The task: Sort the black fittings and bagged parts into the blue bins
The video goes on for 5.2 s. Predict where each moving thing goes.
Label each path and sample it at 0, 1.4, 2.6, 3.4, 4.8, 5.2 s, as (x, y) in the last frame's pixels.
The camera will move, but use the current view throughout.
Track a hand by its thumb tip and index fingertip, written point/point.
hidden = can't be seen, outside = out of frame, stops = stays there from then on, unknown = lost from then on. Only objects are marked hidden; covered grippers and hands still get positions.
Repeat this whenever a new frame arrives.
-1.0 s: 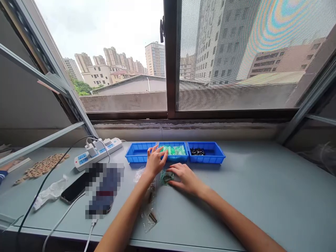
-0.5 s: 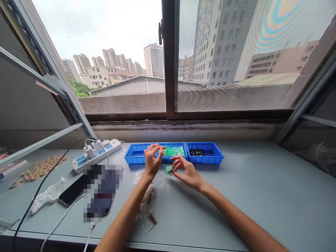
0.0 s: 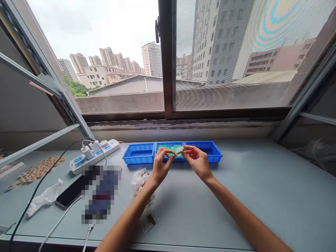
pile of clear bags of parts: (143, 190) (143, 190) (143, 190) (164, 177) (177, 183) (177, 183)
left hand: (175, 155)/(174, 155) (167, 148)/(165, 147) (133, 141)/(135, 139) (141, 142)/(146, 144) (178, 160)/(178, 161) (176, 157)/(175, 160)
right hand: (181, 152)/(181, 148) (183, 151)/(182, 150) (144, 201)/(141, 178) (166, 185)/(164, 179) (181, 158)/(180, 167) (179, 157)/(180, 151)

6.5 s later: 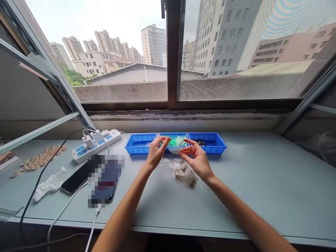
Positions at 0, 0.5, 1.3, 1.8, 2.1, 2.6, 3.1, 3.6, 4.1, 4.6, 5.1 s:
small clear bag of metal parts: (175, 149) (181, 148) (165, 139) (147, 144) (148, 144) (150, 144) hidden hidden hidden hidden hidden
small clear bag of metal parts: (164, 162) (164, 162) (164, 162) (164, 162) (164, 162) (163, 162) (169, 149) (178, 148) (180, 147) (180, 148) (151, 130)
left hand: (169, 138)/(172, 143) (180, 147)/(179, 149) (162, 137)/(164, 142) (146, 140)/(146, 144) (154, 139)/(151, 143) (162, 164)/(161, 161) (170, 147)/(167, 151) (180, 147)/(176, 149) (180, 149)/(180, 145) (181, 150)/(179, 150) (152, 134)/(151, 136)
right hand: (178, 152)/(181, 141) (185, 147)/(183, 151) (185, 146)/(185, 142) (183, 148)/(183, 143) (183, 148)/(183, 144) (182, 149)/(181, 145) (178, 152)/(178, 147) (180, 150)/(179, 147) (185, 149)/(183, 153) (182, 150)/(181, 151) (181, 150)/(178, 147)

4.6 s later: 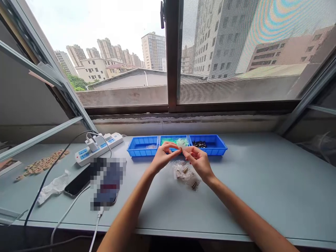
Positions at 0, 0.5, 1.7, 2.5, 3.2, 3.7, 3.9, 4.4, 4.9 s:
small clear bag of metal parts: (181, 149) (152, 132) (149, 145) stops
small clear bag of metal parts: (163, 164) (163, 164) (163, 164) (163, 164) (167, 163) (178, 151) (180, 148) (183, 148) (182, 147)
left hand: (182, 151)/(180, 151) (153, 136)/(153, 139) (147, 144)/(148, 141) (164, 147)/(161, 154) (163, 165)/(165, 161) (175, 150)/(176, 151) (178, 147)/(178, 148) (181, 151)/(178, 152) (181, 149)/(179, 154)
right hand: (183, 152)/(182, 153) (182, 151)/(180, 149) (178, 162)/(173, 163) (179, 165)/(173, 166) (181, 161)/(176, 162) (177, 155)/(179, 145) (179, 152)/(180, 146) (186, 149)/(184, 152) (183, 149)/(182, 146)

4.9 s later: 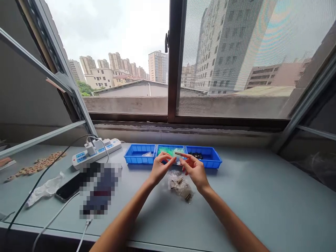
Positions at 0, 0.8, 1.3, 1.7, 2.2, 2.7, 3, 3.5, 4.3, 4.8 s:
small clear bag of metal parts: (178, 156) (148, 151) (149, 154) hidden hidden hidden hidden hidden hidden hidden
small clear bag of metal parts: hidden hidden (179, 175) (174, 172) (175, 166) (176, 159) (174, 163) (175, 160) (177, 162) (149, 144)
left hand: (177, 158)/(175, 164) (146, 149)/(148, 152) (146, 152)/(147, 153) (152, 151)/(153, 152) (171, 163)/(167, 156) (172, 162)/(169, 158) (176, 166)/(172, 163) (173, 160)/(168, 156) (173, 160)/(172, 159) (151, 144)/(153, 150)
right hand: (179, 159)/(179, 156) (175, 174)/(173, 173) (174, 179)/(174, 174) (175, 171)/(174, 175) (174, 166)/(174, 166) (178, 162)/(177, 161) (176, 165)/(175, 165) (175, 164)/(176, 163) (181, 162)/(179, 165) (179, 160)/(180, 152)

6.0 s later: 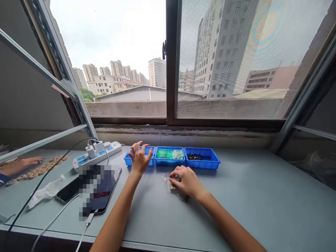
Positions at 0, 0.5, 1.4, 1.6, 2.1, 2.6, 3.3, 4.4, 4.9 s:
small clear bag of metal parts: (168, 179) (176, 160) (175, 159) (168, 153) (140, 154) hidden hidden hidden hidden
small clear bag of metal parts: hidden hidden hidden hidden hidden (175, 177) (172, 174) (174, 178) (178, 160)
left hand: (150, 149)/(150, 148) (174, 159)/(172, 165) (175, 160)/(173, 161) (167, 154)/(168, 162) (140, 151)/(143, 156) (137, 151)/(138, 155) (137, 153)/(138, 156) (147, 152)/(147, 154) (179, 161)/(177, 166)
right hand: (171, 178)/(170, 180) (175, 161)/(175, 158) (176, 161)/(175, 160) (178, 159)/(177, 155) (175, 175)/(173, 172) (174, 181)/(173, 171) (175, 173)/(173, 170) (176, 168)/(174, 171) (179, 160)/(177, 158)

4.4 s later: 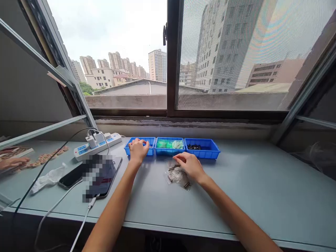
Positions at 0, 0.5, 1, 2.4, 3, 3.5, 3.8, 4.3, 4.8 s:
small clear bag of metal parts: (173, 166) (176, 148) (175, 150) hidden hidden hidden hidden hidden hidden
small clear bag of metal parts: hidden hidden hidden hidden (172, 160) (175, 146) (171, 146) (167, 143) (142, 145)
left hand: (145, 141)/(146, 144) (178, 148)/(176, 154) (175, 148)/(175, 150) (143, 141)/(141, 149) (168, 144)/(165, 146) (174, 146)/(169, 151) (169, 147)/(168, 148) (161, 140)/(159, 143) (141, 141)/(141, 144)
right hand: (175, 156)/(172, 159) (177, 148)/(176, 146) (180, 149)/(178, 152) (170, 167)/(168, 164) (174, 159)/(174, 164) (175, 151)/(172, 146) (176, 148)/(169, 149) (177, 155)/(172, 150) (180, 169)/(175, 167)

